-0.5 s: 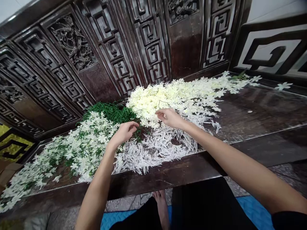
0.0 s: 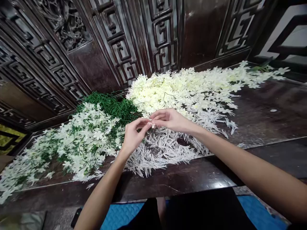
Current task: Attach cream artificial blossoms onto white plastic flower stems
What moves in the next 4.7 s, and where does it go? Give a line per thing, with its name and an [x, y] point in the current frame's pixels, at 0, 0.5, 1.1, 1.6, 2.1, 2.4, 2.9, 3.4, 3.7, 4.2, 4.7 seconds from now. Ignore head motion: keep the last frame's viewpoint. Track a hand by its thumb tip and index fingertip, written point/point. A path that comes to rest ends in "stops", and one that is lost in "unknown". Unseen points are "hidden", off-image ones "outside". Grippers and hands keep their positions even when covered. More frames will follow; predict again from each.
cream artificial blossom: [153, 123] [151, 128] [149, 129] [149, 128] [148, 127] [145, 129] [147, 126] stops
left hand: [152, 125]/[152, 122] [150, 132]/[144, 128] [148, 130]/[144, 126] [149, 130]/[149, 128] [147, 129]/[148, 125] [147, 129]/[146, 123] [147, 127]/[147, 125] stops
right hand: [151, 123]/[149, 120] [150, 126]/[149, 122] [149, 127]/[148, 125] [149, 126]/[148, 124] [161, 138]/[153, 139] [159, 135]/[152, 137] [150, 126]/[147, 127] [153, 125]/[150, 125] [153, 126]/[147, 125] [152, 127]/[146, 129] [152, 127]/[147, 131]

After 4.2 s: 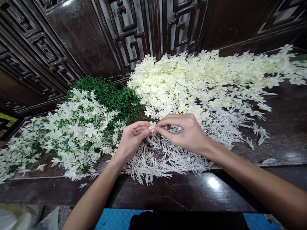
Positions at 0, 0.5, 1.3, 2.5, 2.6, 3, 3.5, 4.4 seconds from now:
cream artificial blossom: [153, 127] [152, 128] [158, 124] [153, 134] [152, 136] [152, 134] [162, 116] [169, 109]
green branched plastic stem: hidden hidden [144, 121] [135, 126] [134, 126] [134, 126] [140, 123] [140, 126]
left hand: [153, 131]/[152, 126] [151, 129]/[152, 126] [144, 124]/[146, 116] [142, 124]/[137, 125] [143, 124]/[136, 127] [142, 123]/[137, 127] [147, 126]/[148, 121] [140, 125]/[139, 128]
right hand: [158, 129]/[151, 132] [158, 130]/[152, 134] [157, 126]/[156, 127] [153, 136]/[151, 137] [152, 139]/[150, 139] [150, 139]/[148, 137] [161, 120]/[158, 116] [164, 115]/[163, 115]

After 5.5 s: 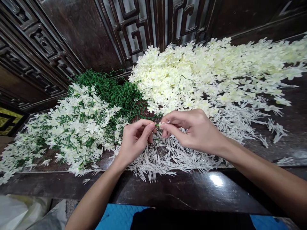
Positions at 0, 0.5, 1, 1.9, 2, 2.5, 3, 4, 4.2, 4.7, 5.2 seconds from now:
cream artificial blossom: [162, 125] [161, 127] [160, 130] [145, 113] [143, 111] [136, 108] [145, 110] [136, 106] [140, 107] [146, 110] hidden
green branched plastic stem: [155, 127] [157, 129] [156, 134] [146, 129] [144, 127] [139, 124] [144, 128] [137, 122] [139, 123] [142, 127] [143, 129]
cream artificial blossom: hidden hidden hidden hidden hidden hidden [159, 121] [149, 118] [152, 120] [157, 124] [158, 127]
white plastic stamen piece: hidden hidden hidden hidden hidden hidden hidden [161, 132] [161, 129] [160, 124] [159, 127]
left hand: [156, 125]/[157, 131] [156, 128]/[158, 131] [158, 129]/[159, 134] [145, 117]/[149, 123] [142, 116]/[146, 121] [139, 115]/[133, 112] [158, 131]/[161, 122] [148, 120]/[149, 117] [152, 122]/[153, 119] [155, 126]/[157, 124] [157, 128]/[158, 127]
right hand: [163, 128]/[160, 131] [165, 127]/[161, 132] [166, 129]/[162, 136] [180, 94]/[182, 98] [181, 95]/[182, 99] [171, 118]/[168, 120] [161, 124]/[163, 118] [165, 134]/[158, 133] [164, 130]/[160, 128] [165, 127]/[162, 125] [163, 131]/[161, 126]

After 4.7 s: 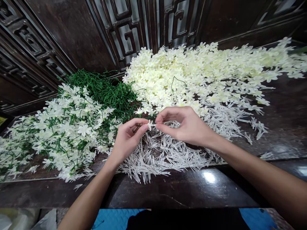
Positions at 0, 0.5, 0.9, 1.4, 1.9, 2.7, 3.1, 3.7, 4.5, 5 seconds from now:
cream artificial blossom: [140, 111] hidden hidden hidden hidden hidden [130, 106] hidden hidden hidden
green branched plastic stem: [136, 128] [137, 130] [136, 129] [135, 129] [137, 130] [144, 124] [137, 122] [143, 124] [144, 123] [149, 126]
cream artificial blossom: [150, 125] [152, 128] [151, 126] [151, 127] [153, 127] [153, 128] [154, 124] [154, 124] [157, 121] [155, 126]
left hand: [149, 127]/[150, 124] [151, 129]/[152, 128] [151, 128]/[151, 125] [150, 128]/[152, 126] [152, 130]/[152, 127] [138, 120]/[140, 116] [145, 123]/[143, 114] [150, 129]/[147, 120] [145, 125]/[146, 124] [148, 128]/[151, 127]
right hand: [158, 128]/[156, 126] [156, 131]/[155, 127] [156, 130]/[153, 132] [154, 129]/[151, 130] [151, 133]/[150, 134] [151, 130]/[152, 133] [153, 127]/[152, 128] [153, 126]/[150, 126] [155, 122]/[156, 125] [155, 126]/[153, 128]

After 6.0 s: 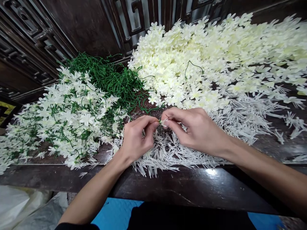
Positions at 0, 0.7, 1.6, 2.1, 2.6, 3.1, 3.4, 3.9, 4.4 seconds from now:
green branched plastic stem: hidden hidden hidden [154, 110] [153, 112] [158, 115] [158, 118] [160, 121] [157, 129]
left hand: [156, 123]/[160, 127] [156, 120]/[161, 119] unknown
right hand: [167, 122]/[165, 129] [163, 120]/[164, 121] [167, 123]/[158, 117] [165, 119]/[156, 119] [160, 121]/[160, 115] [158, 121]/[158, 123] [158, 122]/[159, 128] [161, 117]/[169, 126] [162, 115]/[169, 127]

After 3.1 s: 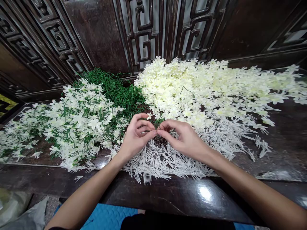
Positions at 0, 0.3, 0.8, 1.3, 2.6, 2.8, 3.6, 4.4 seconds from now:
green branched plastic stem: [157, 127] [157, 129] [158, 131] [156, 137] [140, 125] [138, 121] [141, 127] [145, 133]
cream artificial blossom: hidden hidden hidden hidden hidden hidden [173, 117] [162, 131]
left hand: [158, 133]/[148, 118] [155, 130]/[149, 116] [154, 125]/[154, 127] [157, 134]/[153, 139] [142, 119]/[136, 115] [140, 118]/[135, 112] [151, 126]/[152, 122] [160, 133]/[161, 125]
right hand: [157, 131]/[156, 133] [157, 132]/[157, 137] [159, 128]/[166, 136] [161, 126]/[166, 137] [171, 116]/[168, 115] [175, 116]/[171, 113] [177, 122]/[169, 118] [164, 132]/[163, 127]

